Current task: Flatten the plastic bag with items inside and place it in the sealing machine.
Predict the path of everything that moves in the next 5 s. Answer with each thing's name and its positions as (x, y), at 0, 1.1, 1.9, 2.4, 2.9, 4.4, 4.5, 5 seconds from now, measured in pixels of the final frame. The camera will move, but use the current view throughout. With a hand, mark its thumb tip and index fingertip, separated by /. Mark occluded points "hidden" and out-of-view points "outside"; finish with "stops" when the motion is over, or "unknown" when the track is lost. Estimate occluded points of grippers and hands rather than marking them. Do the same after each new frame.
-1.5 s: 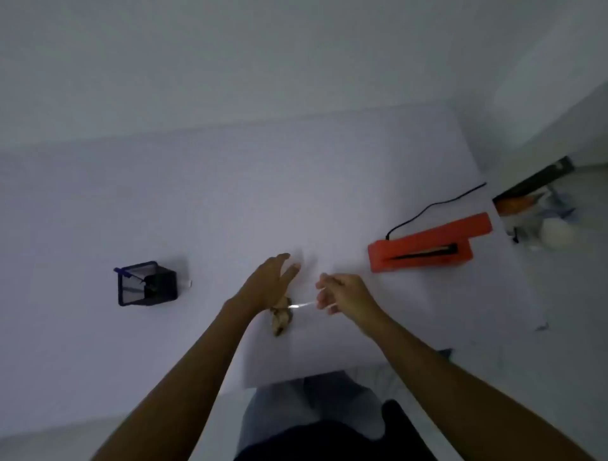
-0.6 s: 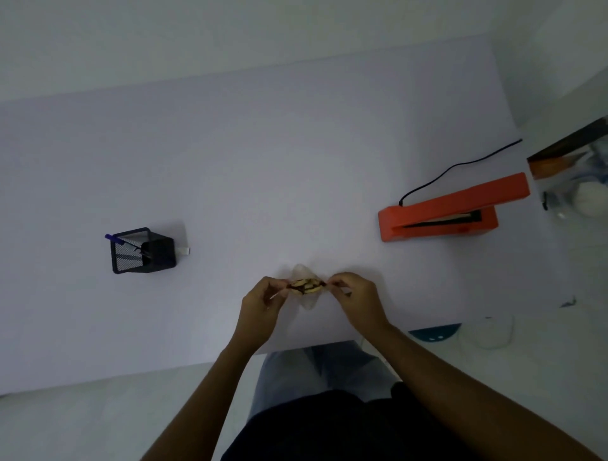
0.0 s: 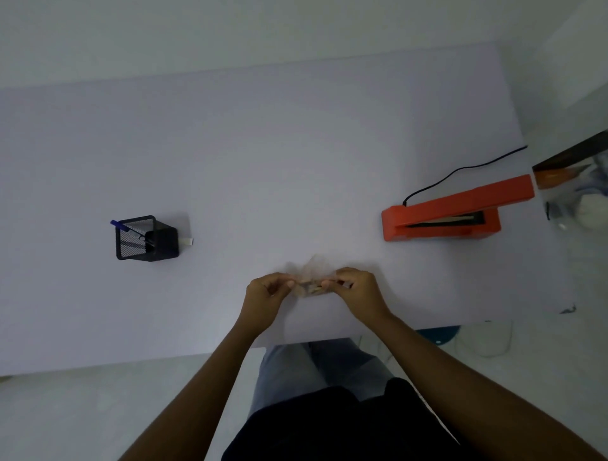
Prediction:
left hand: (292, 283)/(297, 278) (294, 267)/(286, 276) (322, 287)/(309, 278) (343, 322)/(319, 274) (343, 324)/(320, 278) (338, 332)/(317, 277) stops
right hand: (325, 283)/(325, 279) (323, 276)/(326, 285) (326, 278)/(334, 293) (320, 253)/(309, 263) (334, 234)/(322, 236) (331, 248)/(311, 264) (335, 251)/(316, 262) (343, 248)/(337, 241)

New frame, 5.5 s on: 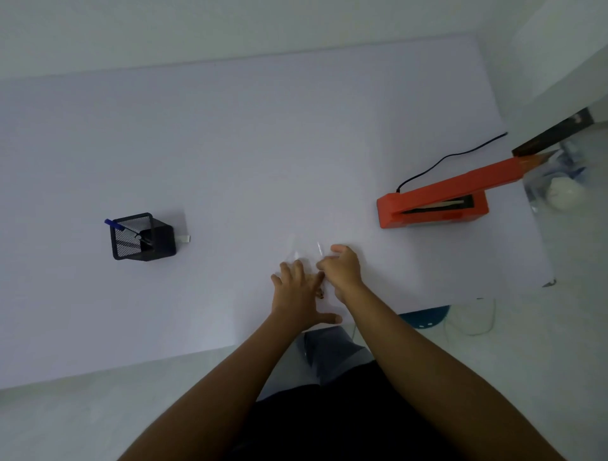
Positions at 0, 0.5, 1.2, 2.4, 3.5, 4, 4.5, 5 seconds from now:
clear plastic bag of dried slices: (309, 267) (299, 263) (362, 250) (441, 237) (438, 232) stops
left hand: (341, 319)/(320, 267) (287, 266)/(266, 238) (348, 219)/(353, 225) (420, 215)/(423, 222) (419, 215)/(419, 220) stops
right hand: (320, 262)/(331, 248) (319, 253)/(313, 258) (386, 224)/(380, 228) (456, 211)/(448, 219) (449, 210)/(449, 214) (457, 210)/(451, 216) (452, 210)/(446, 218) (453, 210)/(454, 215)

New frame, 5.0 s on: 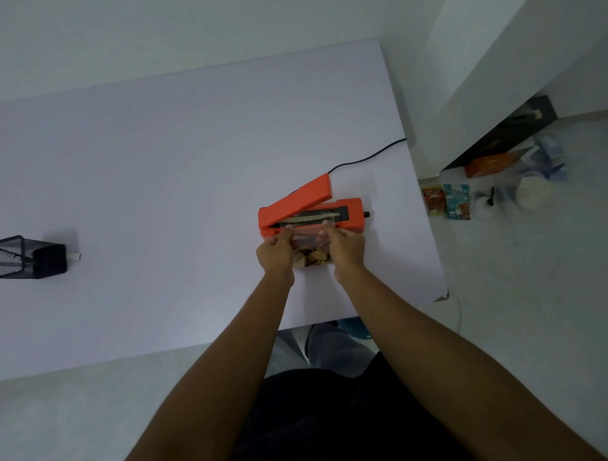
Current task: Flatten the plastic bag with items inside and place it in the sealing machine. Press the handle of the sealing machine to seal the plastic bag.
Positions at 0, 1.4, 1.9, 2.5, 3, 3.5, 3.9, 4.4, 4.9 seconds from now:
right hand: (325, 224)/(324, 230) (332, 228)/(329, 238) (331, 227)/(329, 236) (331, 226)/(328, 236) (328, 216)/(330, 225) (365, 204)/(361, 223) (328, 179)/(339, 186) (357, 197)/(360, 208) (357, 201)/(359, 211)

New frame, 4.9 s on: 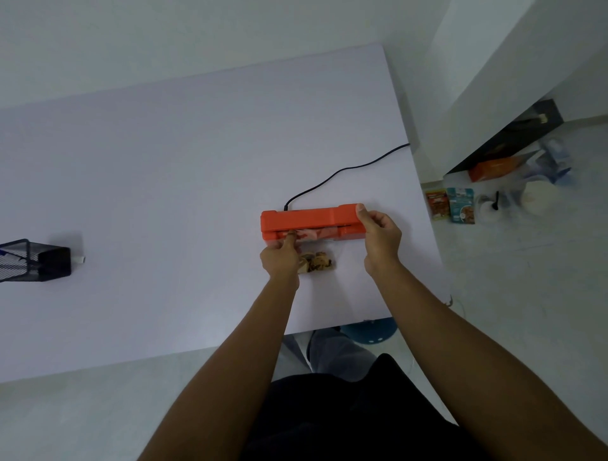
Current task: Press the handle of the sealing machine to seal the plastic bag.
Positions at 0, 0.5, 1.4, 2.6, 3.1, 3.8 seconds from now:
clear plastic bag of dried slices: (314, 251) (314, 252) (314, 252) (312, 250) (307, 246) (327, 231)
left hand: (292, 234)/(294, 241) (292, 235)/(294, 245) (292, 235)/(295, 244) (290, 233)/(294, 241) (287, 228)/(287, 225) (298, 218)/(303, 217)
right hand: (359, 207)/(362, 217) (359, 209)/(362, 216) (359, 208)/(363, 213) (347, 232)/(351, 210) (350, 237)/(353, 212) (352, 239)/(351, 216)

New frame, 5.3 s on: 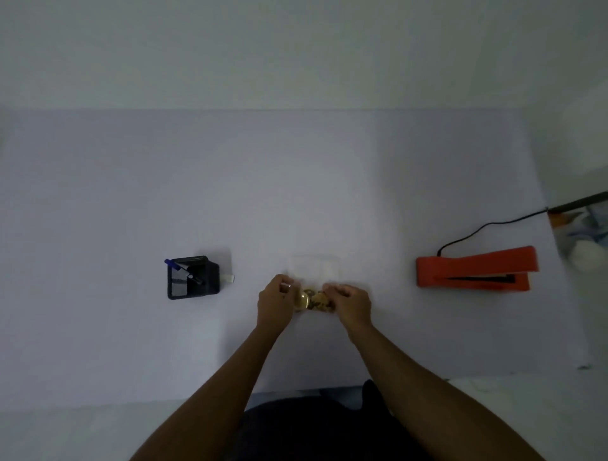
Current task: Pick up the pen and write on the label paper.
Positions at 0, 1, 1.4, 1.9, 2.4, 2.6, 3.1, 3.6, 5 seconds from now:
black mesh pen holder: (194, 278) (194, 278) (194, 278) (193, 277) (167, 251) (163, 251) stops
blue marker pen: (182, 271) (182, 271) (185, 271) (193, 259) (221, 243) (219, 277) (213, 267) (213, 262) (250, 281)
left hand: (296, 282)/(294, 286) (237, 257)/(236, 257) (161, 266)/(161, 271) (168, 282)/(165, 291) (137, 256)/(133, 267) (137, 249)/(131, 254) (167, 280)/(166, 292) (169, 276)/(165, 299) (186, 290)/(181, 279)
right hand: (324, 285)/(327, 297) (270, 262)/(273, 264) (187, 267)/(190, 268) (186, 259)/(189, 254) (207, 264)/(202, 255) (206, 253)/(185, 279) (191, 258)/(175, 277) (194, 259)/(185, 273) (235, 270)/(221, 282)

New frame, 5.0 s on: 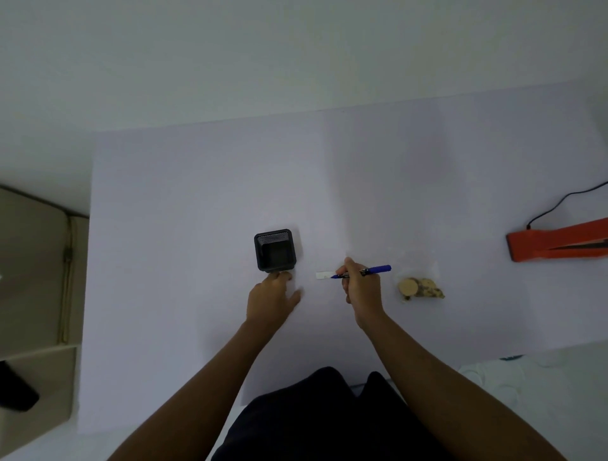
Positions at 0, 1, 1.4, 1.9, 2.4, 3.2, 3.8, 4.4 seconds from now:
blue marker pen: (362, 272) (338, 274) (337, 281) (344, 281) (339, 279) stops
left hand: (300, 288)/(289, 278) (313, 290)/(316, 294) (319, 299)/(319, 297) (321, 285)/(317, 291) stops
right hand: (348, 262)/(337, 276) (327, 267)/(323, 262) (324, 271)/(321, 273) (329, 271)/(330, 286) stops

